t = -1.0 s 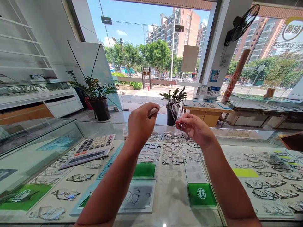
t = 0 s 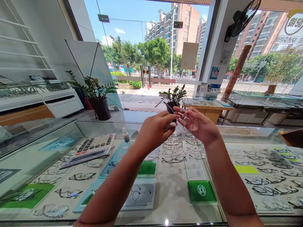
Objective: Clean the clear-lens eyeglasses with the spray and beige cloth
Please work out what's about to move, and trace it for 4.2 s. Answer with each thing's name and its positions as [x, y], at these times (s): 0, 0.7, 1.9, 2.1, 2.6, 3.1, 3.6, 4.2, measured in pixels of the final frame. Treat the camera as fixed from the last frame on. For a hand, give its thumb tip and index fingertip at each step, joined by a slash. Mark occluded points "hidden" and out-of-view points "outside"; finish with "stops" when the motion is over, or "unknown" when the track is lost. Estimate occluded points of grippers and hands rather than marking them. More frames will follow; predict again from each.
thin-framed clear-lens eyeglasses: [184, 114] [195, 112] [192, 116] [193, 115] [187, 110] [172, 117] [172, 117] [178, 117]
beige cleaning cloth: [169, 125] [153, 118] hidden hidden [156, 137] [149, 134] hidden hidden
small spray bottle: [126, 135] hidden [126, 136] [122, 130] [154, 110] [148, 118] [152, 116] [155, 114]
left hand: [172, 126]/[180, 119] [162, 119]/[162, 115] [131, 136]/[128, 136] [130, 128]/[127, 128] [161, 121]/[159, 114] [148, 102]/[155, 124] [161, 109]/[157, 127] [161, 114]/[155, 124]
right hand: [188, 111]/[188, 114] [202, 103]/[199, 106] [199, 106]/[196, 109] [200, 106]/[198, 108] [192, 109]/[192, 112] [174, 119]/[175, 121] [174, 117]/[175, 120] [179, 111]/[179, 114]

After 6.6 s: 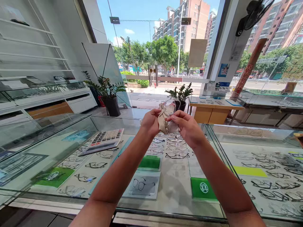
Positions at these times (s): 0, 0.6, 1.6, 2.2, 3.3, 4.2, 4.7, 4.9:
thin-framed clear-lens eyeglasses: [170, 115] [182, 109] [180, 112] [182, 112] [183, 107] [184, 109] stops
beige cleaning cloth: [165, 120] [175, 117] [172, 128] [175, 129] [177, 127] stops
left hand: [163, 111]/[169, 103] [173, 111]/[176, 120] [173, 116]/[167, 121] [177, 115]/[174, 116] [184, 118]/[178, 123] [183, 119]/[183, 124] [188, 124]/[185, 125] [188, 125]/[185, 126]
right hand: [172, 116]/[173, 118] [182, 110]/[184, 112] [178, 112]/[180, 114] [180, 109]/[182, 112] [184, 106]/[185, 111] [187, 107]/[187, 110] [184, 107]/[186, 112] [184, 108]/[185, 112]

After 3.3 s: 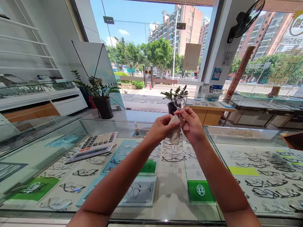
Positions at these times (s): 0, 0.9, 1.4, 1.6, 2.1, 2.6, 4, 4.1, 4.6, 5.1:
thin-framed clear-lens eyeglasses: [180, 110] [182, 112] [181, 113] [180, 113] [179, 115] [178, 116] [183, 108] [185, 106] [181, 106] [181, 107]
beige cleaning cloth: [174, 130] [177, 129] [176, 130] [177, 130] [173, 124] [169, 124] [180, 121] [179, 121] [177, 119] [178, 118]
left hand: [181, 121]/[175, 126] [181, 122]/[180, 127] [186, 127]/[183, 128] [185, 128]/[182, 129] [180, 123]/[179, 120] [176, 124]/[175, 123] [178, 108]/[183, 116] [180, 110]/[184, 118] [182, 113]/[182, 113] [185, 115]/[184, 112]
right hand: [181, 110]/[182, 114] [184, 110]/[185, 113] [182, 111]/[183, 115] [182, 111]/[183, 115] [182, 110]/[180, 110] [185, 113]/[183, 115] [184, 105]/[181, 109] [186, 104]/[183, 108] [183, 105]/[178, 108] [184, 104]/[181, 106]

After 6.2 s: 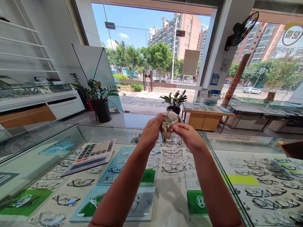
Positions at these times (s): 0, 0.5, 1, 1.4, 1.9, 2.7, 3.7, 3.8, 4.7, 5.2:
thin-framed clear-lens eyeglasses: [172, 123] [173, 126] [174, 126] [173, 126] [180, 126] [191, 128] [185, 124] stops
beige cleaning cloth: [169, 125] [170, 128] [171, 128] [170, 127] [173, 127] [176, 134] [173, 138] [174, 134] [173, 140] [173, 141]
left hand: [164, 113]/[169, 124] [168, 115]/[168, 124] [169, 116]/[169, 125] [170, 116]/[169, 123] [166, 113]/[172, 116] [169, 130]/[177, 127] [173, 124]/[170, 125] [173, 125]/[169, 126] [180, 126]/[177, 122] [181, 126]/[181, 118]
right hand: [173, 127]/[172, 130] [171, 129]/[170, 137] [173, 128]/[173, 137] [170, 129]/[169, 137] [188, 118]/[185, 122] [195, 116]/[191, 119] [191, 116]/[188, 120] [188, 117]/[185, 120] [184, 118]/[180, 122] [184, 117]/[180, 120]

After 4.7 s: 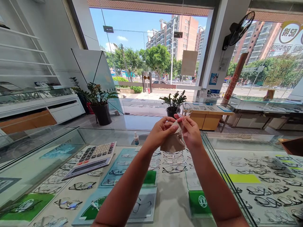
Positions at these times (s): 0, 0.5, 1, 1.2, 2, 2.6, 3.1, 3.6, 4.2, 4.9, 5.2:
thin-framed clear-lens eyeglasses: [182, 125] [183, 125] [182, 124] [182, 124] [181, 119] [179, 119] [178, 119] [174, 122] [171, 124] stops
beige cleaning cloth: [172, 140] [172, 141] [172, 141] [172, 141] [176, 138] [178, 138] [177, 138] [167, 129] [166, 131] [168, 134] [166, 136]
left hand: [179, 126]/[176, 122] [180, 127]/[179, 118] [178, 125]/[174, 122] [179, 126]/[178, 120] [182, 133]/[182, 132] [180, 126]/[180, 131] [178, 123]/[182, 129] [163, 113]/[168, 118] [170, 118]/[172, 122] [169, 120]/[171, 124] [170, 118]/[169, 124]
right hand: [182, 118]/[179, 122] [182, 117]/[178, 120] [182, 117]/[178, 121] [182, 117]/[178, 121] [183, 117]/[180, 122] [183, 117]/[178, 121] [181, 118]/[178, 122] [178, 124]/[176, 131] [174, 126]/[173, 132] [174, 126]/[174, 134] [171, 128]/[171, 136]

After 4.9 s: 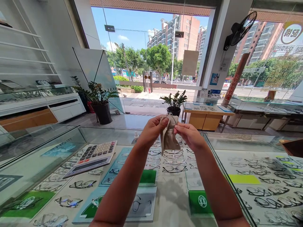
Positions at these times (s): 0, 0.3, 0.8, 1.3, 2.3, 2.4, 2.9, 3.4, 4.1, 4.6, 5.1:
thin-framed clear-lens eyeglasses: [172, 125] [170, 125] [170, 126] [177, 122] [201, 143] [201, 145] [193, 157] [186, 158] [183, 129] [175, 127] [174, 120]
beige cleaning cloth: [169, 134] [167, 136] [166, 134] [173, 128] [171, 195] [168, 199] [163, 204] [155, 205] stops
left hand: [170, 120]/[172, 123] [171, 118]/[170, 124] [171, 119]/[169, 124] [163, 110]/[174, 117] [168, 175]/[171, 174] [165, 182]/[169, 179] [158, 186]/[159, 178] [169, 171]/[165, 149] [177, 133]/[161, 111] [168, 128]/[151, 114] [169, 127]/[154, 113]
right hand: [174, 126]/[174, 133] [172, 127]/[171, 136] [170, 129]/[169, 136] [181, 120]/[178, 125] [208, 143]/[205, 146] [207, 146]/[204, 150] [202, 153]/[199, 157] [198, 160]/[196, 165] [205, 127]/[195, 119] [181, 135]/[189, 119] [184, 129]/[197, 114]

